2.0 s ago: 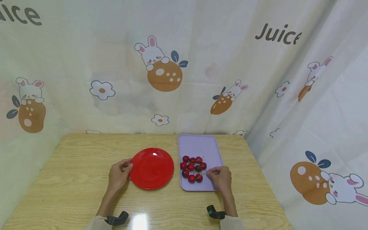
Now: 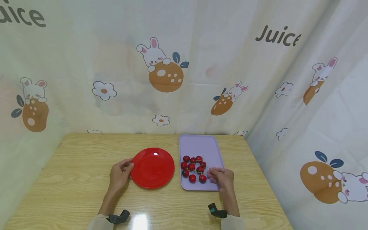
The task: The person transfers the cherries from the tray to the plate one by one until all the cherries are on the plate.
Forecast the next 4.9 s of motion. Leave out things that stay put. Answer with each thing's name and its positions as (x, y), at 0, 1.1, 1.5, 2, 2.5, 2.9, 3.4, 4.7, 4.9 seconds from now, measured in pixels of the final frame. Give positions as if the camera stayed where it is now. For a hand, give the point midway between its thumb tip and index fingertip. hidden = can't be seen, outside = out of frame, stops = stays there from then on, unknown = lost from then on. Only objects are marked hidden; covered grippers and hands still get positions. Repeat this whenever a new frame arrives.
pair of red cherries with joined stems: (202, 174) (205, 173) (205, 172) (205, 171) (205, 170) (204, 170) (202, 170) (193, 167) (192, 167)
right hand: (215, 167) (218, 166) (218, 166) (219, 166) (218, 165) (218, 165) (215, 165) (206, 162) (205, 162)

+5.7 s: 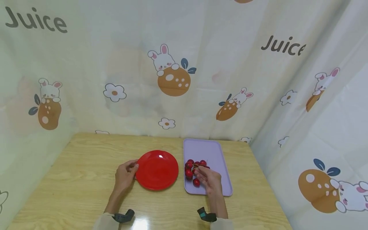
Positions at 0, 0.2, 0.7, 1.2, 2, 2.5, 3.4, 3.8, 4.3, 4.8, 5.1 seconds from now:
pair of red cherries with joined stems: (190, 170) (189, 170) (188, 169) (185, 169) (178, 168) (171, 169) (161, 169) (156, 170) (152, 170) (148, 169) (146, 169)
right hand: (204, 164) (203, 164) (202, 164) (199, 163) (193, 162) (187, 163) (177, 162) (173, 163) (169, 162) (165, 160) (162, 160)

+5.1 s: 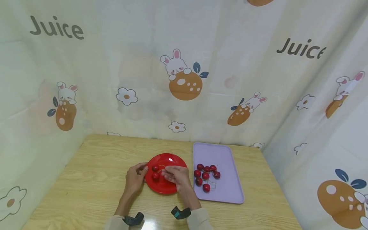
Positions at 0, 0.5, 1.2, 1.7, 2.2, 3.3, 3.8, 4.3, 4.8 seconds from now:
right hand: (172, 164) (170, 165) (170, 167) (170, 168) (170, 170) (172, 168) (178, 163) (192, 163) (204, 166)

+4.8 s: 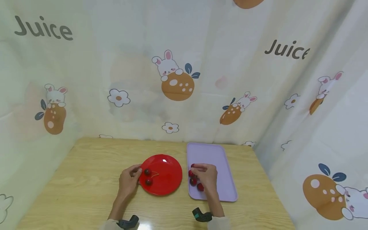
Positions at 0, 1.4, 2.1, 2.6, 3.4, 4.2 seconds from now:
right hand: (198, 166) (218, 172) (216, 177) stops

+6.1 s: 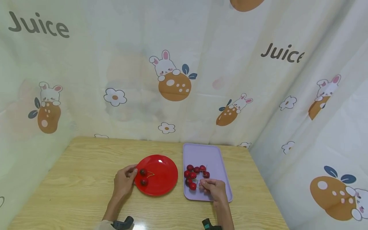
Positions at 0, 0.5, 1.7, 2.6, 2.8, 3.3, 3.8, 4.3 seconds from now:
pair of red cherries with joined stems: (194, 181) (192, 180) (184, 178) (177, 178) (175, 178) (172, 179) (170, 178) (167, 178)
right hand: (207, 178) (205, 177) (198, 175) (191, 174) (190, 174) (186, 174) (184, 173) (181, 173)

